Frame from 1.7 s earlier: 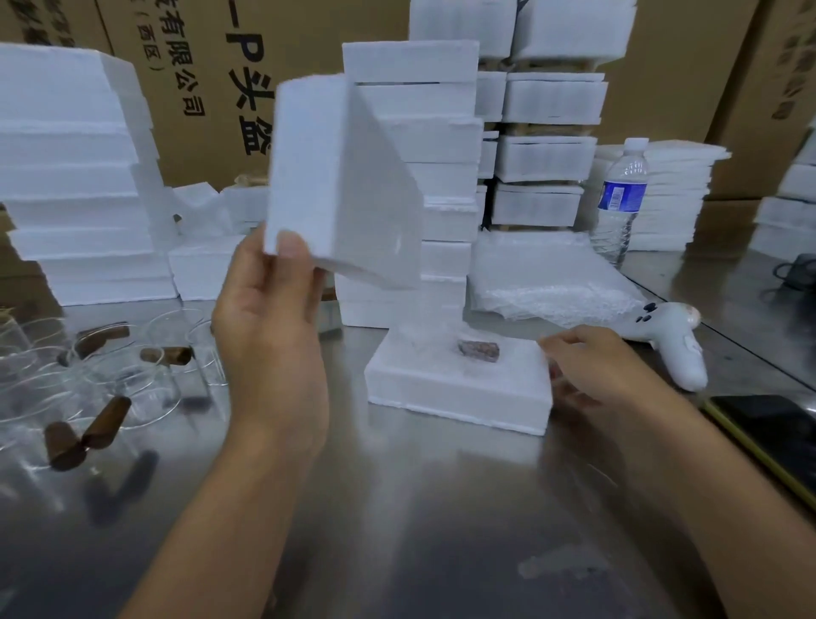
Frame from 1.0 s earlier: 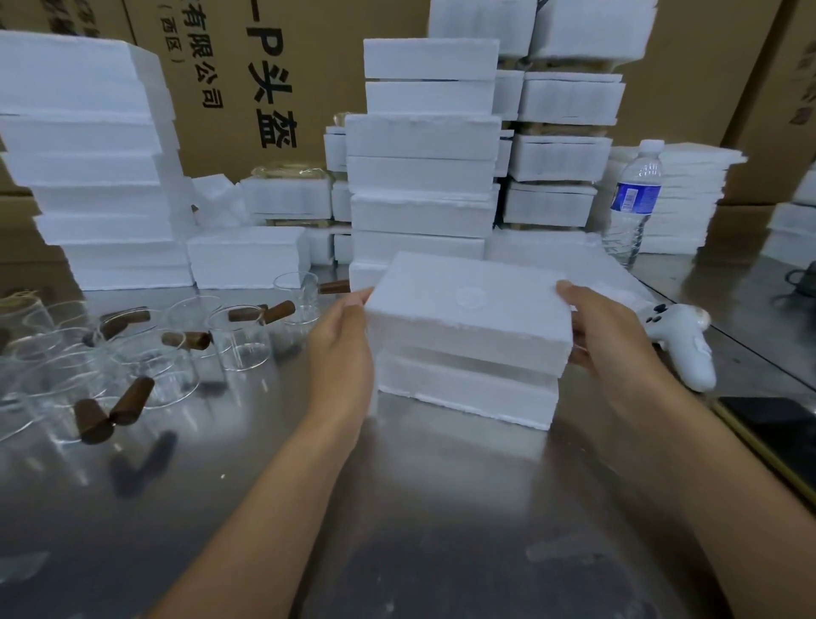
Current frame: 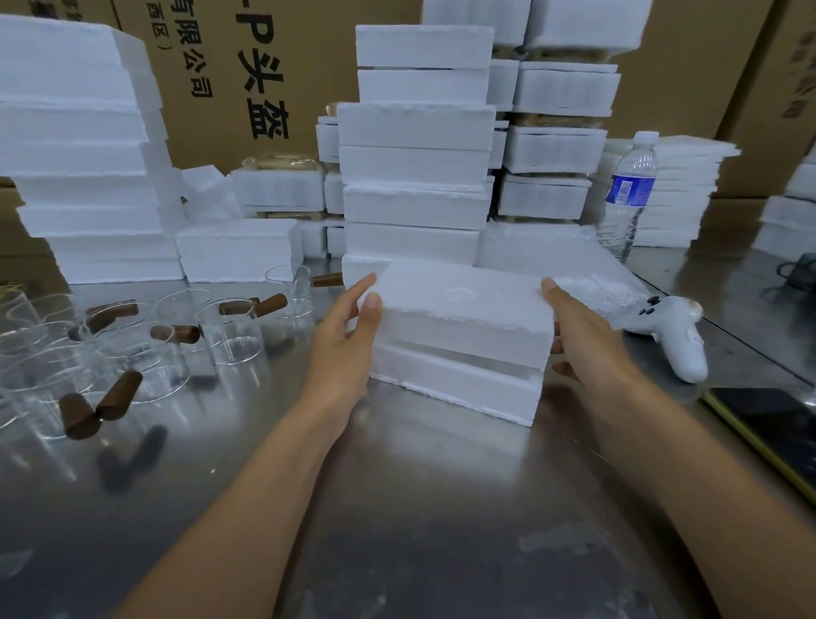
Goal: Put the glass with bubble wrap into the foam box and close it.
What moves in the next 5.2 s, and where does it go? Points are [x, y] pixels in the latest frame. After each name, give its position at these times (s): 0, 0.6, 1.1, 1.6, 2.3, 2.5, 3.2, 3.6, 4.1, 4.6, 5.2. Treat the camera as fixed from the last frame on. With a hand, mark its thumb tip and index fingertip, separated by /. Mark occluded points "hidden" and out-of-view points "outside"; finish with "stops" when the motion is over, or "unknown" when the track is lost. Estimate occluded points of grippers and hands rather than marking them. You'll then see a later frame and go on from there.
white foam box lid: [462, 310] [475, 323] [468, 328] [465, 324] [437, 298] [447, 286] outside [426, 13] [430, 35] [427, 25] [429, 35]
white foam box base: [454, 382] [454, 382] [459, 392] [454, 389] [440, 362] [448, 345] [464, 48] [417, 57] [422, 80] [420, 74] [427, 86]
left hand: [379, 287]/[382, 268] [380, 305]/[387, 299] [375, 309]/[383, 305] [378, 311]/[372, 300] [357, 296]/[334, 282] [365, 289]/[362, 271] [343, 327]/[361, 325] [352, 343]/[364, 331] [357, 351]/[372, 334] stops
right hand: [544, 276]/[529, 307] [533, 299]/[520, 317] [530, 305]/[524, 319] [526, 296]/[518, 322] [508, 302]/[487, 297] [522, 280]/[503, 282] outside outside [479, 2]/[486, 32] [478, 1]/[482, 28] outside/[498, 23]

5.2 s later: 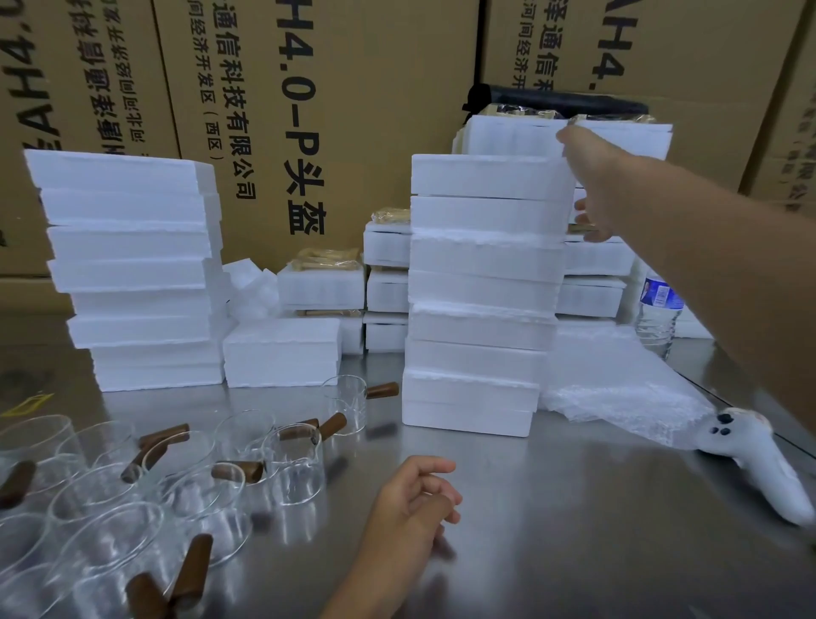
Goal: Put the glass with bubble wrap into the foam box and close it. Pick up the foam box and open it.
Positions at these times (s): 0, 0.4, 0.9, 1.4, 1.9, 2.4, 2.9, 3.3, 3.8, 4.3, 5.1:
white foam box lid: [282, 340] [282, 340] [282, 340] hidden hidden hidden hidden [543, 434] [559, 465] [608, 445] [421, 423]
white foam box base: [282, 371] [282, 371] [282, 371] hidden hidden hidden hidden [537, 510] [560, 546] [620, 565] [620, 565]
right hand: [561, 134]/[562, 169] [350, 196]/[357, 159] unknown

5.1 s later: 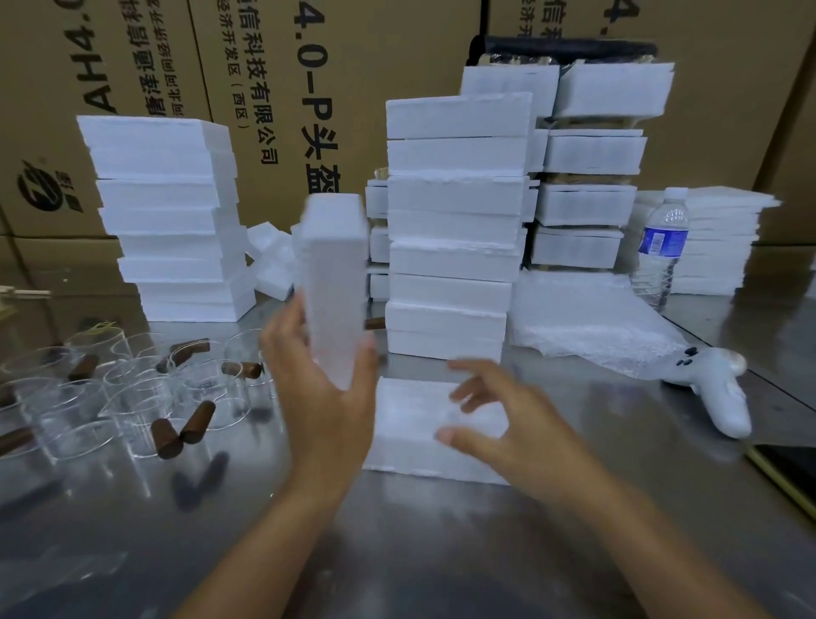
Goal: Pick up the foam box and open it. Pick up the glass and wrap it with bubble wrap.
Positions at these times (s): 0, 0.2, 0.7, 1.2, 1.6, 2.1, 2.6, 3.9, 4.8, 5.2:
white foam box lid: [334, 287] [290, 320] [365, 380] [378, 406] [349, 415] [346, 403] stops
white foam box base: [433, 430] [466, 414] [524, 390] [535, 396] [528, 409] stops
glass cup with wooden handle: [286, 366] [286, 366] [286, 366] [286, 366] [286, 366] [286, 366] [284, 365] [410, 329] [415, 329] [400, 323]
clear bubble wrap sheet: [589, 319] [589, 319] [589, 319] [589, 319] [589, 319] [589, 319] [589, 319] [589, 319] [582, 314] [565, 309]
left hand: [371, 331]/[312, 289] [314, 329]/[255, 319] [393, 385]/[278, 327] [328, 397]/[284, 391] [406, 408]/[408, 393] [304, 359]/[309, 354] [295, 364]/[302, 358] [393, 318]/[411, 322] [395, 319]/[418, 325] [383, 311]/[406, 319]
right hand: [431, 433]/[438, 365] [473, 420]/[465, 404] [528, 403]/[518, 385] [523, 371]/[531, 401] [523, 373]/[530, 410] [331, 340]/[327, 318] [315, 349]/[313, 339] [572, 321]/[562, 321] [577, 367]/[579, 362] [616, 299]/[608, 312]

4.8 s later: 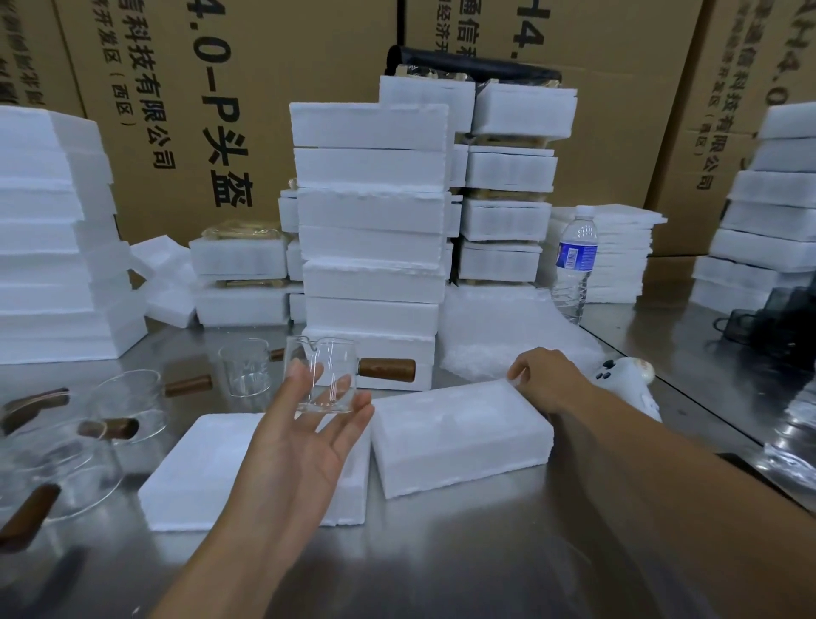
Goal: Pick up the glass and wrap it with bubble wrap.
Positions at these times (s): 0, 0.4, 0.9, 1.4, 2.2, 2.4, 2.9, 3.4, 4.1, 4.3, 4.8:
glass cup with wooden handle: [324, 374] [305, 368] [260, 359] [264, 354] [398, 379] [461, 335] [443, 345] [449, 337] [413, 377] [417, 371] [415, 356]
clear bubble wrap sheet: [510, 332] [493, 330] [388, 376] [324, 451] [324, 451] [324, 451] [354, 449] [360, 425] [344, 422] [337, 390] [389, 397]
left hand: [301, 361]/[332, 363] [286, 352]/[314, 359] [231, 346]/[289, 340] [228, 353]/[295, 324] [421, 427]/[366, 340] [427, 439]/[434, 408] [406, 433]/[400, 434] [353, 392]/[356, 409] [395, 400]/[399, 403] [408, 403]/[409, 408] [372, 387]/[377, 389]
right hand: [508, 387]/[510, 380] [541, 316]/[535, 329] [381, 429]/[368, 429] [406, 398]/[419, 335] [455, 388]/[447, 373] [495, 362]/[490, 346] [486, 368]/[480, 351] [487, 362]/[472, 347] [464, 389]/[449, 382] [452, 388]/[440, 401] [449, 391]/[433, 413]

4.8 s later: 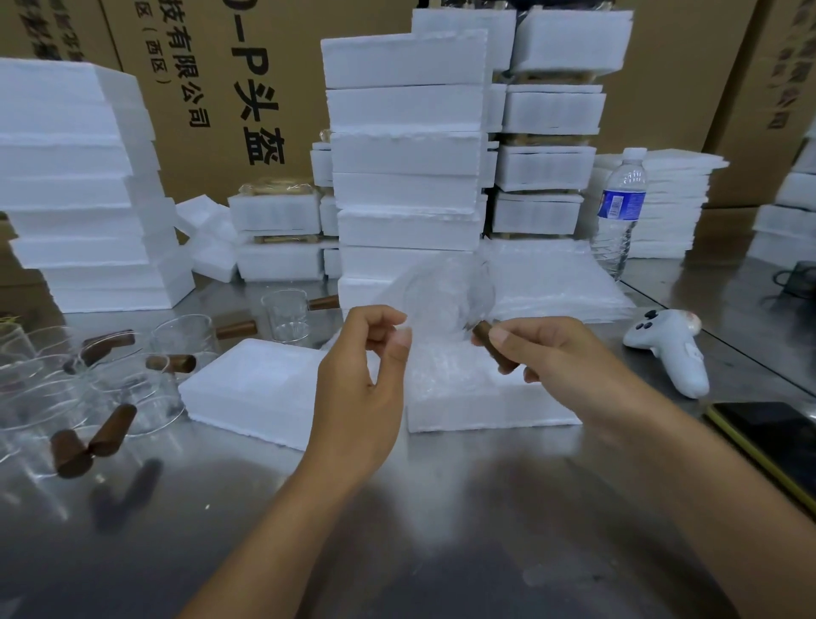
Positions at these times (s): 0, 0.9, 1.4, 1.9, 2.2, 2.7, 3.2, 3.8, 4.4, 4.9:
glass cup with wooden handle: [450, 294] [429, 298] [429, 294] [415, 309] [407, 328] [334, 313] [415, 346] [406, 345] [386, 331] [403, 322]
clear bubble wrap sheet: [427, 319] [410, 315] [422, 317] [442, 344] [453, 359] [395, 319] [479, 334] [461, 307] [436, 279] [446, 317]
left hand: [409, 320]/[413, 322] [502, 379]/[491, 382] [355, 282]/[303, 264] [388, 311]/[395, 298] [395, 321]/[418, 311] [315, 299]/[357, 293] [436, 339]/[443, 305] [437, 349]/[422, 319] [412, 326]/[372, 285] [425, 335]/[386, 297]
right hand: [484, 330]/[467, 350] [454, 349]/[452, 368] [458, 369]/[455, 361] [476, 384]/[467, 387] [496, 392]/[472, 392] [458, 360]/[462, 349] [559, 268]/[537, 259] [551, 257]/[527, 260] [502, 298]/[496, 313] [483, 328]/[467, 330]

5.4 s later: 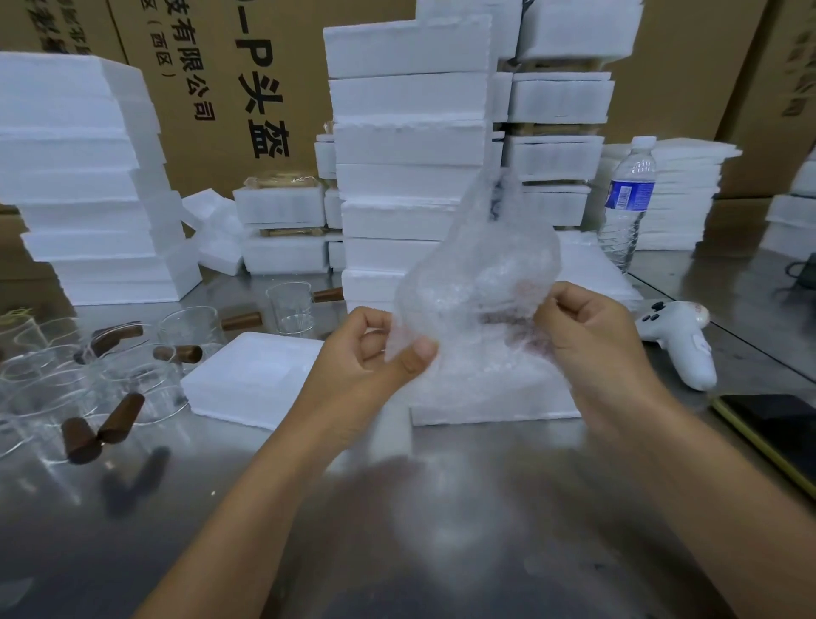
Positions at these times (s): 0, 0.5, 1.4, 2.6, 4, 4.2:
glass cup with wooden handle: [440, 313] [418, 329] [455, 359] [450, 375] [430, 341] [454, 326]
clear bubble wrap sheet: [478, 306] [464, 309] [470, 352] [466, 379] [443, 337] [467, 326]
left hand: [433, 342]/[415, 327] [431, 332]/[425, 287] [464, 369]/[461, 329] [478, 388]/[462, 342] [437, 344]/[423, 295] [435, 333]/[420, 286]
right hand: [521, 295]/[506, 304] [505, 309]/[494, 329] [506, 325]/[468, 341] [469, 333]/[481, 306] [493, 311]/[483, 329] [525, 286]/[512, 302]

